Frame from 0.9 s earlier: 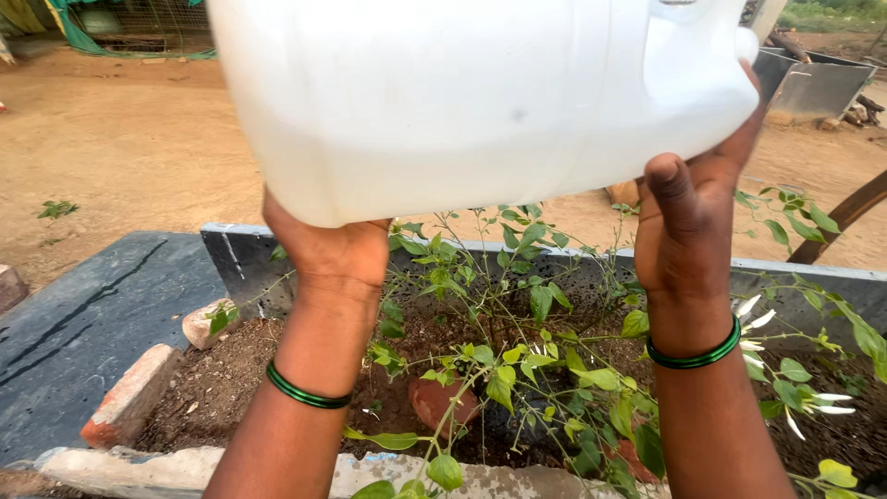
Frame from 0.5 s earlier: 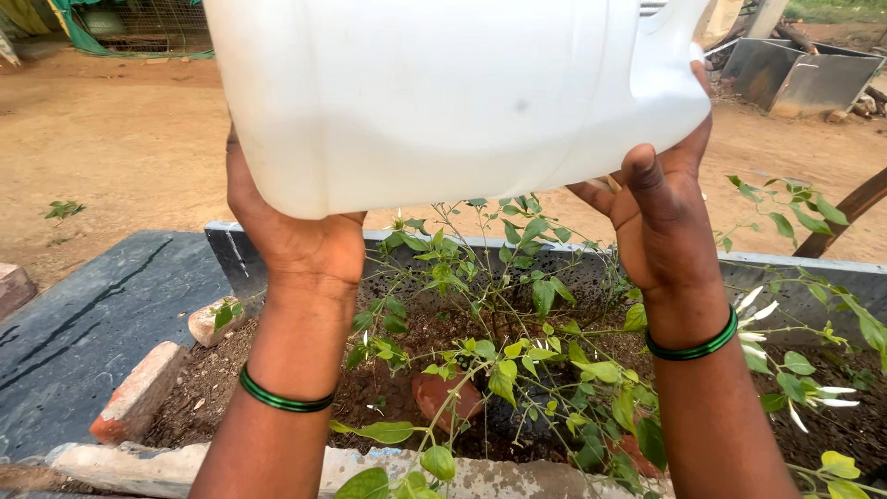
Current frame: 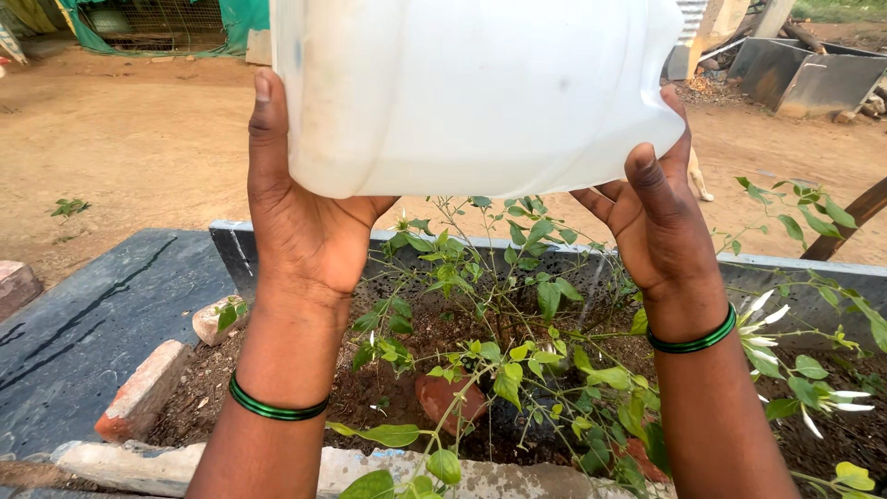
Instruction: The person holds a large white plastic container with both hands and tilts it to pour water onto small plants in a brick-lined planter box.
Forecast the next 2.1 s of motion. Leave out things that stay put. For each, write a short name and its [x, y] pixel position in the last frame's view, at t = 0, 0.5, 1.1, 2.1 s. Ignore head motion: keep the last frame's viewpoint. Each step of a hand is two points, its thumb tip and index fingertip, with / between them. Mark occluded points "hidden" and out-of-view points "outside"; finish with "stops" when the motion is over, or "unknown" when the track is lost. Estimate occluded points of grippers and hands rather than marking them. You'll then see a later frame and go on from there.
large white plastic container: [478, 86] [470, 87] [474, 90] [462, 95]
left hand: [256, 85]/[334, 53] [261, 92]/[337, 52] [269, 85]/[344, 58] [272, 85]/[313, 40]
right hand: [646, 155]/[665, 86] [642, 150]/[656, 90] [645, 154]/[650, 94] [646, 149]/[605, 98]

